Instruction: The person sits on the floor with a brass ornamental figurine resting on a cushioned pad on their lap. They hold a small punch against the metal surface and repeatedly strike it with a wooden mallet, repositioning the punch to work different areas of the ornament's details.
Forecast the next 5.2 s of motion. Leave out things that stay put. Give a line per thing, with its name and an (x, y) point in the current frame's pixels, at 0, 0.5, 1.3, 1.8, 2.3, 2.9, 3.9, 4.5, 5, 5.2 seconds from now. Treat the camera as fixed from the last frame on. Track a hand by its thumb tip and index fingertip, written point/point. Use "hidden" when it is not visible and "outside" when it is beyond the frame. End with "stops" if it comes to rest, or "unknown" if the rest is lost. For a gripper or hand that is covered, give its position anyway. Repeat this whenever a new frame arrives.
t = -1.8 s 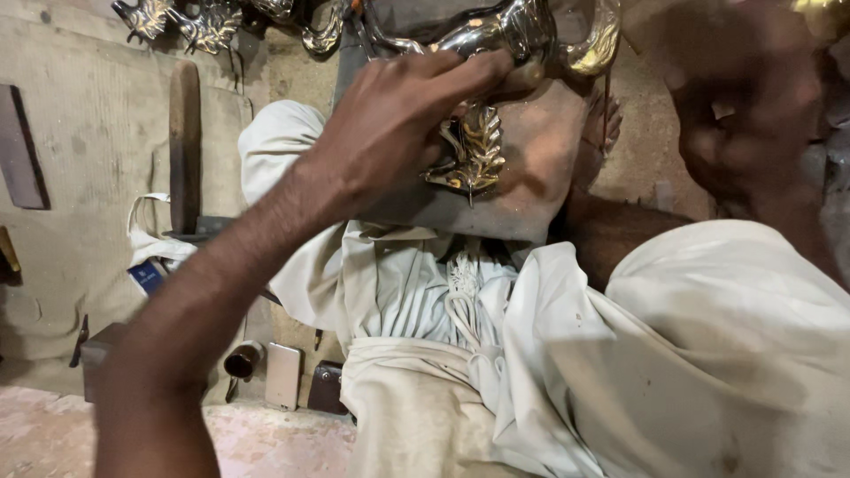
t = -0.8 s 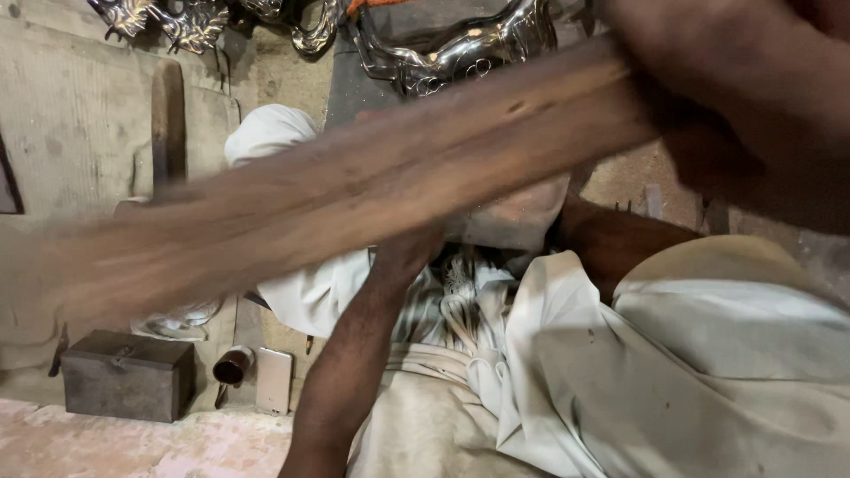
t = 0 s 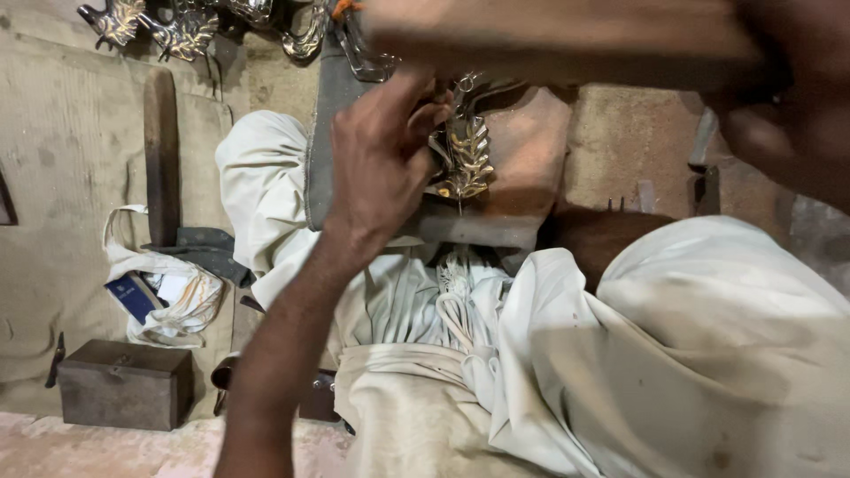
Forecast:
rectangular wooden mallet stick: (598, 40) (662, 71) (750, 37) (550, 50) (567, 48) (619, 124) (591, 133) (684, 37) outside outside
small metal punch: hidden (532, 76) (494, 64) (426, 99) (370, 129) (295, 78) (393, 111) (461, 83) (427, 101) (412, 107)
left hand: (413, 116)/(439, 73) (462, 94)/(529, 64) (411, 98)/(490, 60) (420, 123)/(408, 104) (401, 118)/(373, 113) (361, 102)/(298, 47) (428, 135)/(381, 64) (423, 129)/(456, 48) (416, 131)/(433, 56) (418, 130)/(413, 78)
right hand: (697, 85)/(688, 38) (619, 116)/(677, 77) (678, 81)/(712, 51) (700, 52)/(673, 11) (722, 96)/(739, 28) (527, 146)/(515, 83) (577, 109)/(627, 82) (641, 73)/(692, 29) outside outside

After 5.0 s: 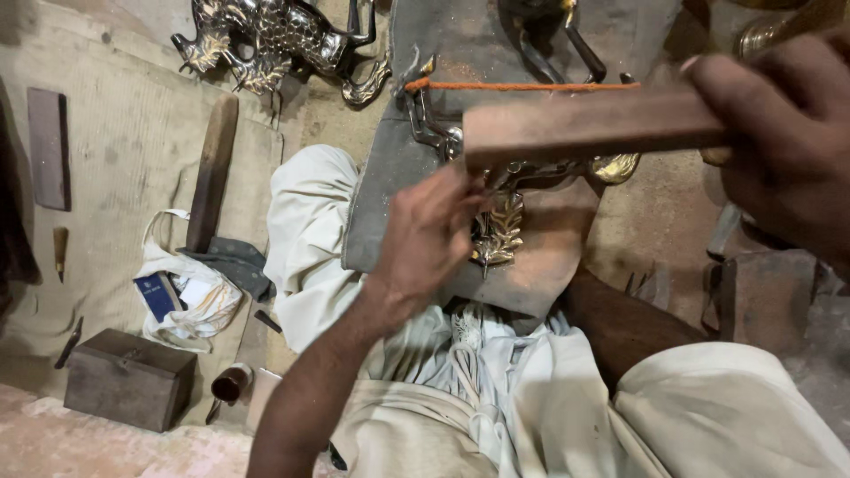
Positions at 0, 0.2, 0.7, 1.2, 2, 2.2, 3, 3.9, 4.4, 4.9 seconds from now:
rectangular wooden mallet stick: (624, 122) (609, 71) (541, 143) (522, 94) (619, 141) (631, 131) (658, 186) (637, 149) (667, 179) (649, 139)
small metal punch: (475, 183) (461, 186) (456, 184) (451, 182) (464, 201) (479, 184) (531, 183) (512, 182) (531, 189) (560, 140)
left hand: (460, 204)/(488, 150) (462, 204)/(467, 164) (467, 203)/(446, 182) (478, 194)/(447, 162) (484, 195)/(482, 152) (473, 204)/(494, 162) (494, 201)/(547, 162) (477, 211)/(511, 159) (490, 204)/(524, 159) (527, 172)/(576, 126)
right hand: (729, 132)/(722, 53) (733, 120)/(690, 40) (680, 121)/(591, 64) (671, 127)/(672, 54) (743, 161)/(745, 103) (748, 163)/(749, 116) (703, 214)/(714, 179) (688, 195)/(707, 149) (714, 178)/(733, 134) (692, 195)/(712, 143)

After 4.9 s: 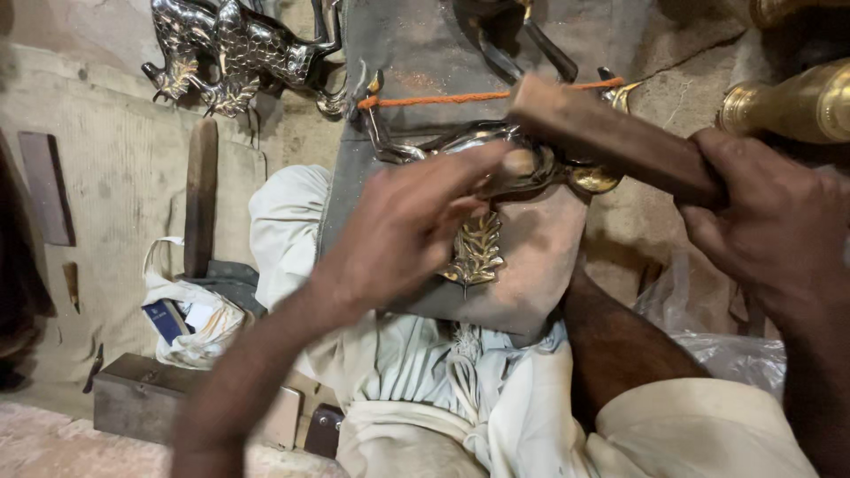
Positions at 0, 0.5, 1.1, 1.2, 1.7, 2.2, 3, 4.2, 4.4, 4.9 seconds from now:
rectangular wooden mallet stick: (631, 143) (750, 242) (649, 207) (664, 159) (738, 124) (648, 225) (671, 198) (652, 68) (675, 78) (686, 192)
small metal punch: (507, 170) (576, 230) (517, 198) (477, 187) (524, 171) (591, 194) (597, 206) (476, 168) (507, 152) (563, 182)
left hand: (477, 205)/(521, 155) (545, 248)/(569, 217) (473, 208)/(526, 171) (482, 208)/(496, 168) (479, 217)/(516, 151) (495, 207)/(586, 182) (518, 212)/(603, 183) (486, 199)/(464, 140) (487, 200)/(504, 134) (492, 222)/(553, 153)
right hand: (686, 204)/(704, 145) (647, 235)/(667, 234) (688, 240)/(719, 201) (697, 225)/(730, 175) (729, 210)/(716, 172) (631, 260)/(670, 238) (638, 231)/(681, 207) (766, 143)/(729, 78) (736, 165)/(736, 80) (683, 222)/(722, 194)

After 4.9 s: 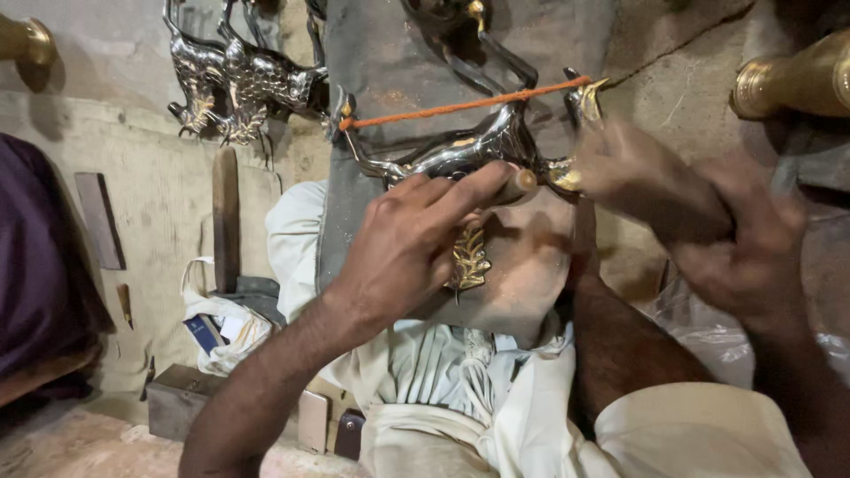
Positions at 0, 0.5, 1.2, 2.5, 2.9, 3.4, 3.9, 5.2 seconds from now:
rectangular wooden mallet stick: (657, 186) (747, 227) (682, 177) (676, 77) outside outside (483, 9) outside
small metal punch: (514, 187) (550, 215) (352, 104) (451, 116) (410, 90) (357, 114) (316, 150) (352, 116)
left hand: (454, 231)/(497, 162) (478, 244)/(550, 195) (368, 177)/(365, 81) (393, 152)/(460, 100) (388, 152)/(401, 81) (371, 160)/(340, 100) (357, 176)/(306, 139) (355, 166)/(330, 93)
right hand: (657, 216)/(694, 185) (652, 236)/(672, 226) (622, 260)/(666, 233) (639, 177)/(676, 114) (680, 103)/outside (670, 55)/outside (644, 63)/outside (644, 42)/outside

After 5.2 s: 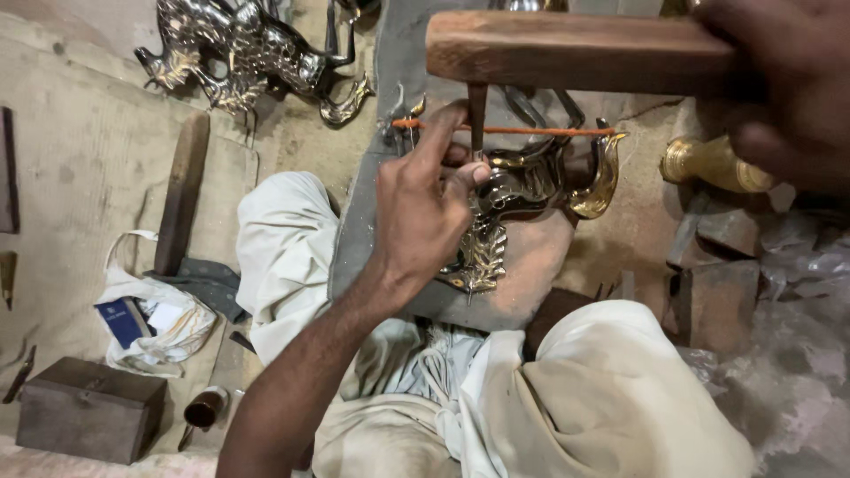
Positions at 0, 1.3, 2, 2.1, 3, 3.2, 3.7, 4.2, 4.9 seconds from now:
rectangular wooden mallet stick: (604, 56) (790, 131) hidden hidden hidden hidden (673, 130) (784, 102) hidden
small metal punch: (477, 122) (559, 151) (479, 119) (464, 129) (464, 125) (481, 126) (518, 132) (510, 114) (491, 120)
left hand: (459, 165)/(468, 98) (508, 168)/(579, 125) (473, 161)/(471, 95) (467, 167)/(460, 117) (483, 158)/(462, 94) (492, 161)/(480, 87) (505, 169)/(525, 92) (505, 151)/(523, 63) (496, 148)/(482, 68)
right hand: (725, 120)/(696, 52) (706, 195)/(755, 153) (720, 136)/(707, 101) (720, 137)/(702, 102) (719, 149)/(707, 101) (728, 157)/(718, 105) (729, 193)/(747, 141) (730, 144)/(744, 105) unknown

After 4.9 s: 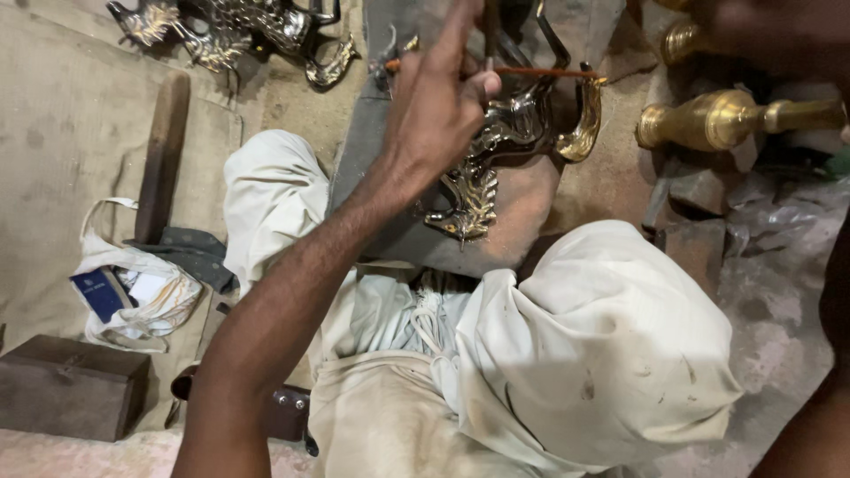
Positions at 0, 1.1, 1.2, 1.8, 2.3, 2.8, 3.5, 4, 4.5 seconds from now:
rectangular wooden mallet stick: hidden hidden hidden (658, 45) (645, 28) outside (561, 7) (624, 4) (686, 2)
small metal punch: (489, 37) (454, 42) (461, 44) (515, 36) (508, 35) (463, 42) (434, 67) (421, 50) (449, 48)
left hand: (493, 68)/outside (466, 88)/(437, 8) (469, 91)/(449, 9) (489, 92)/outside (473, 86)/outside (458, 85)/(450, 14) (444, 99)/(423, 54) (440, 92)/(414, 39) (452, 92)/(448, 15)

